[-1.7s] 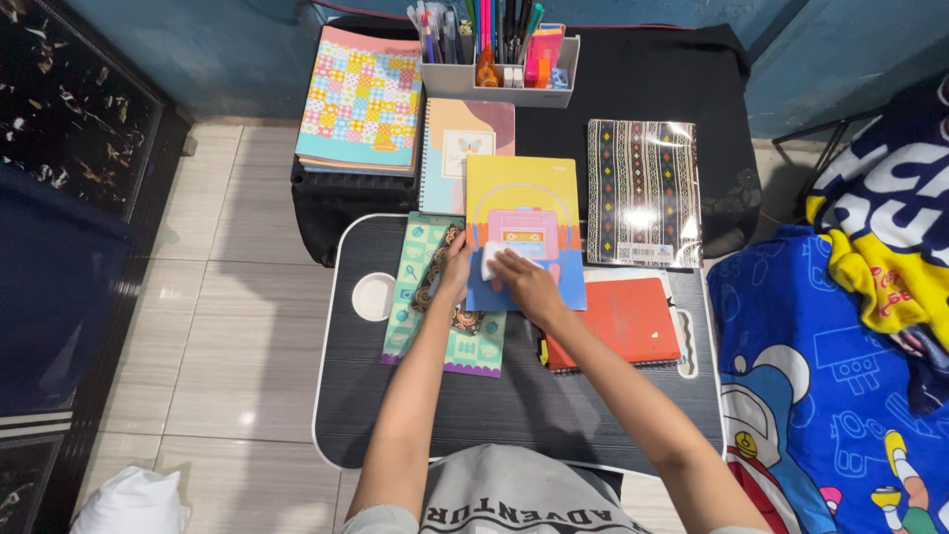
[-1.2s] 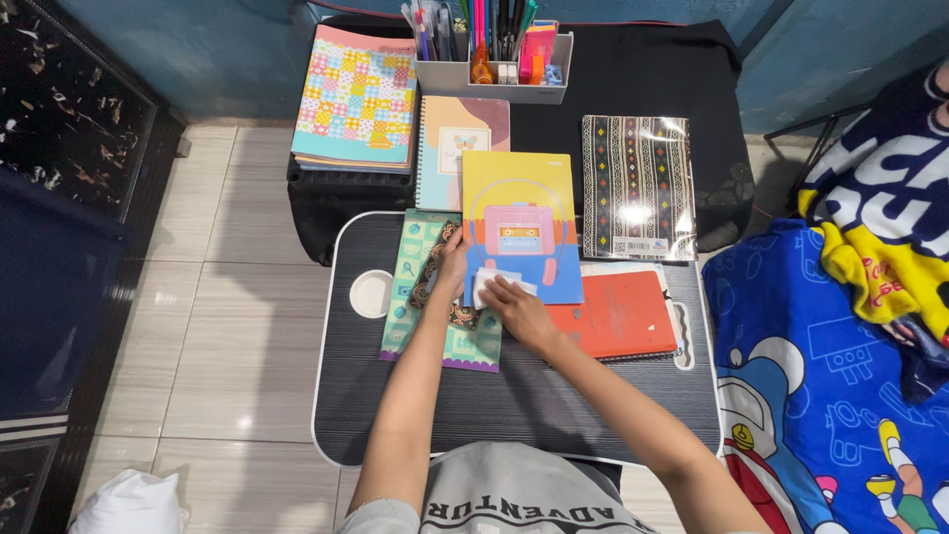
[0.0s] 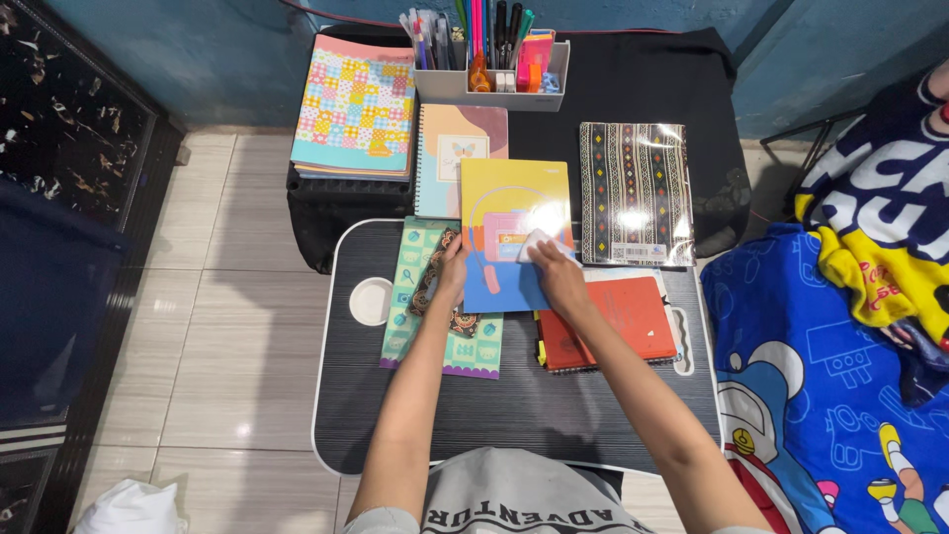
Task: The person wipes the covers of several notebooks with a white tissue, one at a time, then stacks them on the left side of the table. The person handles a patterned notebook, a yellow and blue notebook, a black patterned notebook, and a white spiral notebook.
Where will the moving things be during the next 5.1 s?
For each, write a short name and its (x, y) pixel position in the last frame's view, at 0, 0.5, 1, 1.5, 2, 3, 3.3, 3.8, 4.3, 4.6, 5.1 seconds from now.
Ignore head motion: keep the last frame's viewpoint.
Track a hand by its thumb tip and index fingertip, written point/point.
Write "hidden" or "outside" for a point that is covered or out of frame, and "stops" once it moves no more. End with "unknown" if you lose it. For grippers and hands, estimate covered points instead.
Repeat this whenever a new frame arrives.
white tissue: (535, 243) (548, 243) (527, 241) (532, 209) (548, 206) (534, 179) (553, 173) (521, 182) (516, 171) (504, 189) (497, 174)
right hand: (544, 264)/(531, 250) (552, 262)/(544, 248) (542, 266)/(524, 247) (539, 232)/(530, 213) (549, 221)/(543, 209) (536, 198)/(529, 182) (551, 192)/(545, 177) (527, 203)/(517, 185) (520, 191)/(510, 175) (513, 209)/(501, 194) (504, 193)/(493, 177)

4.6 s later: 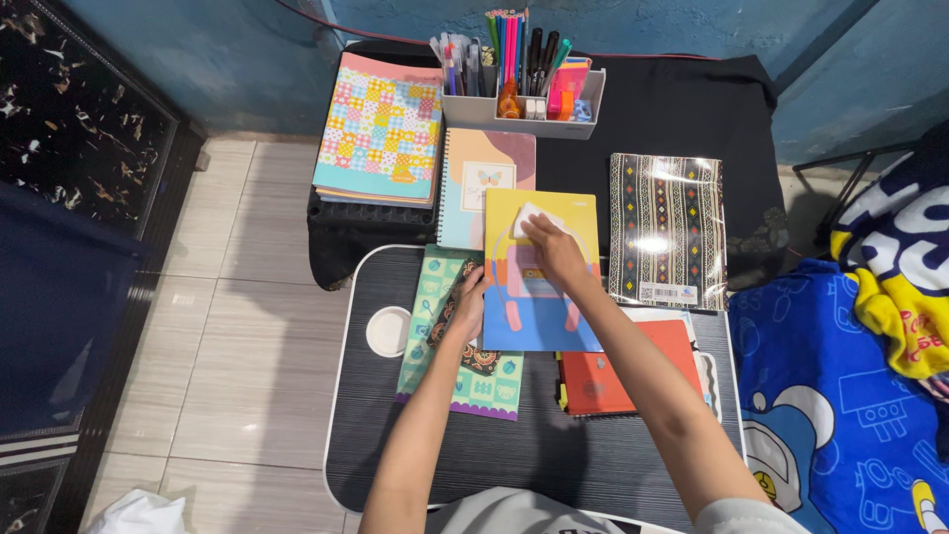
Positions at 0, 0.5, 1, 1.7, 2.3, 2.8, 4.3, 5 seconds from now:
white tissue: (529, 220) (523, 203) (518, 200) (519, 219) (525, 242) (527, 251) (534, 282) (516, 283)
right hand: (537, 240)/(526, 224) (528, 223)/(518, 205) (523, 220)/(515, 206) (532, 253)/(513, 224) (534, 272)/(520, 247) (541, 281)/(525, 256) (553, 307)/(531, 286) (531, 308)/(510, 287)

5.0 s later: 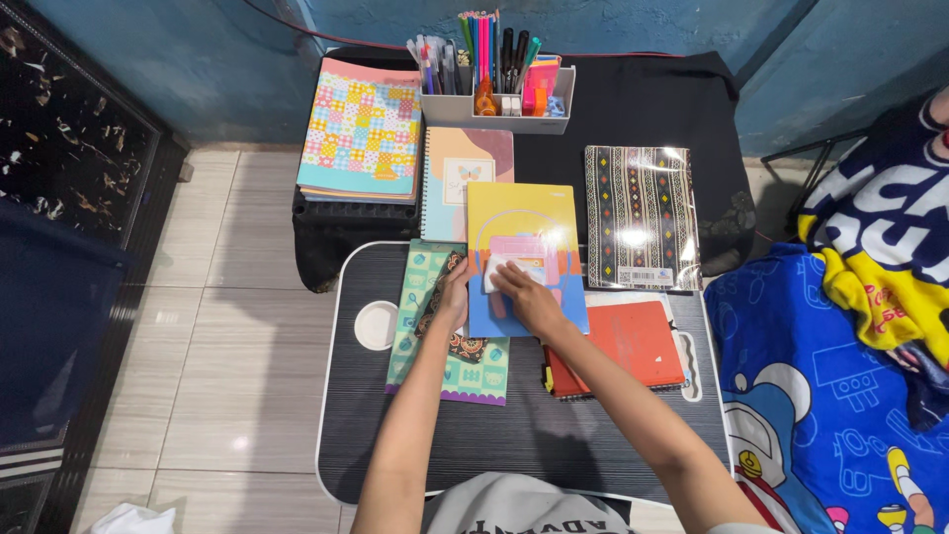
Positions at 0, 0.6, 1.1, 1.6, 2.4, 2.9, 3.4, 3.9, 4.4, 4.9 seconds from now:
yellow and blue notebook: (525, 258) (525, 257) (520, 257) (529, 250) (543, 242) (528, 237) (456, 230) (378, 195) (372, 171) (366, 165)
white tissue: (501, 271) (493, 287) (547, 264) (631, 227) (653, 239) stops
left hand: (471, 265)/(478, 253) (470, 265)/(476, 253) (482, 268)/(473, 251) (488, 262)/(481, 240) (499, 256)/(491, 233) (482, 254)/(475, 231) (400, 248)/(398, 232) (316, 208)/(310, 197) (311, 173)/(308, 166) (320, 174)/(311, 150)
right hand: (516, 295)/(495, 275) (507, 310)/(487, 291) (562, 289)/(550, 269) (645, 249)/(636, 229) (618, 233)/(623, 215) (584, 273)/(592, 246) (516, 260)/(521, 233) (436, 222)/(439, 197) (421, 193)/(427, 174) (405, 194)/(415, 168)

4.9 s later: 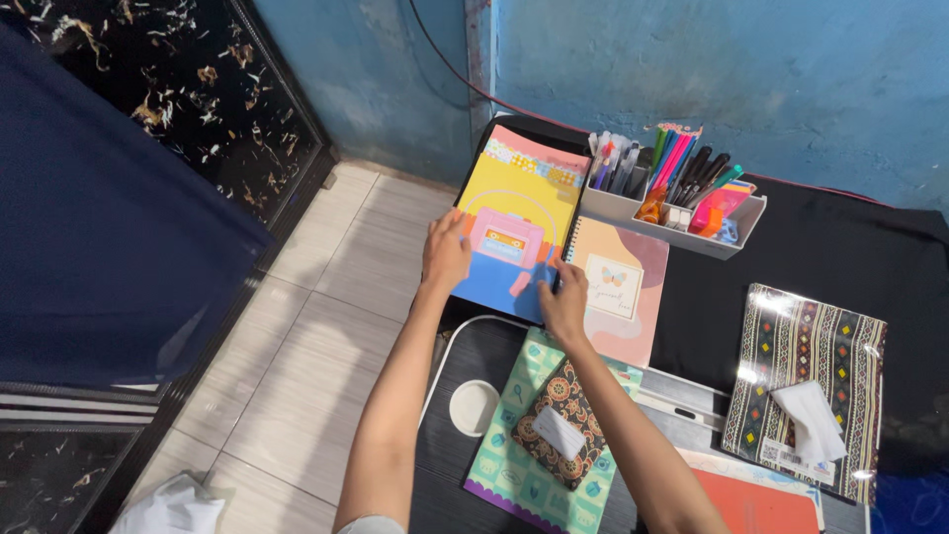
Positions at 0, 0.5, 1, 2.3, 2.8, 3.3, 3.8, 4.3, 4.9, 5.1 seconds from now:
yellow and blue notebook: (509, 237) (507, 229) (515, 210) (523, 195) stops
white tissue: (811, 421) (811, 421) (811, 421) (811, 421) (811, 421) (811, 421) (811, 421) (804, 415) (774, 408) (732, 402)
black patterned notebook: (807, 390) (807, 390) (807, 390) (807, 390) (807, 390) (807, 390) (810, 386) (798, 381) (773, 370) (731, 367)
left hand: (465, 238)/(464, 212) (484, 298)/(486, 264) (488, 274)/(489, 246) (509, 276)/(517, 240) (592, 368)/(600, 330) (698, 430)/(706, 400) (730, 409)/(711, 384) (735, 405)/(725, 398) (703, 396)/(698, 369) (664, 393)/(657, 364)
right hand: (541, 281)/(559, 258) (512, 308)/(516, 282) (518, 282)/(521, 260) (536, 296)/(542, 258) (613, 378)/(624, 345) (758, 446)/(772, 422) (865, 460)/(896, 448) (847, 450)/(876, 444) (817, 447)/(842, 438) (772, 441)/(796, 432)

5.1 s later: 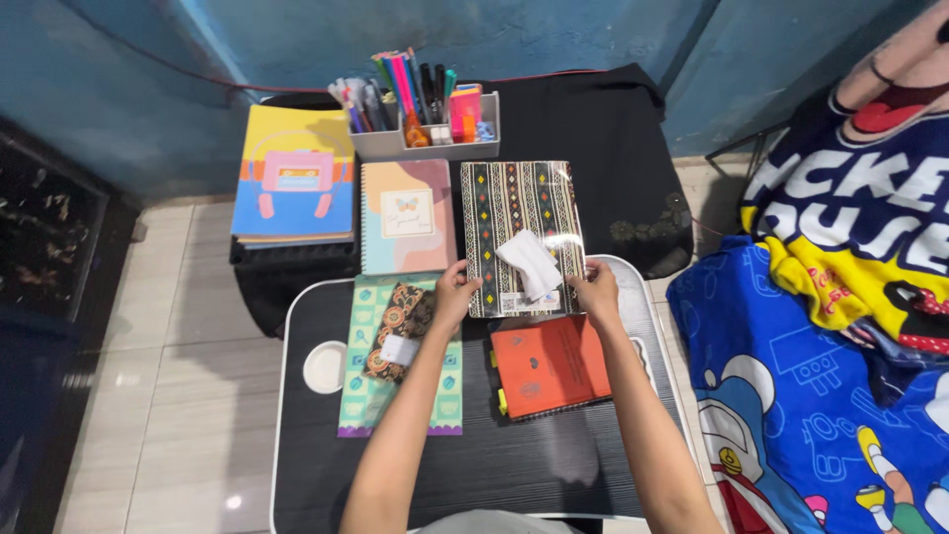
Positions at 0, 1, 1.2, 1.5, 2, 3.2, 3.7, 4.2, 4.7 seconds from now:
white tissue: (529, 263) (490, 290) (480, 285) (484, 283) (459, 308) (500, 315) (495, 291) (521, 269) (507, 281)
black patterned notebook: (522, 237) (486, 267) stops
left hand: (480, 281)/(470, 261) (444, 296)/(436, 278) stops
right hand: (569, 278)/(584, 264) (519, 289)/(527, 267) (480, 302)/(482, 274) (490, 305)/(474, 281) (475, 331)/(451, 308) (516, 342)/(493, 319) (509, 315)/(487, 289) (532, 294)/(515, 269) (524, 309)/(501, 282)

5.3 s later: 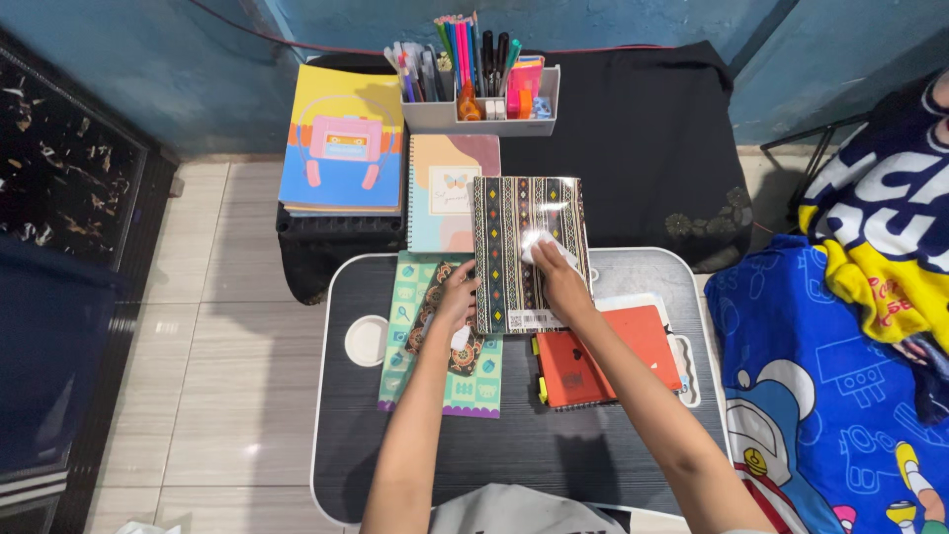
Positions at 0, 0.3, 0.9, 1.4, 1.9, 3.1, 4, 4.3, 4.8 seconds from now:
white tissue: (540, 245) (563, 230) (566, 213) (535, 201) (534, 192) (499, 217) (507, 237) (495, 254) (529, 252)
right hand: (557, 276)/(536, 247) (572, 256)/(554, 230) (572, 238)/(556, 210) (544, 229)/(527, 201) (544, 221)/(526, 190) (514, 240)/(490, 217) (525, 267)/(498, 239) (510, 277)/(487, 255) (540, 279)/(518, 252)

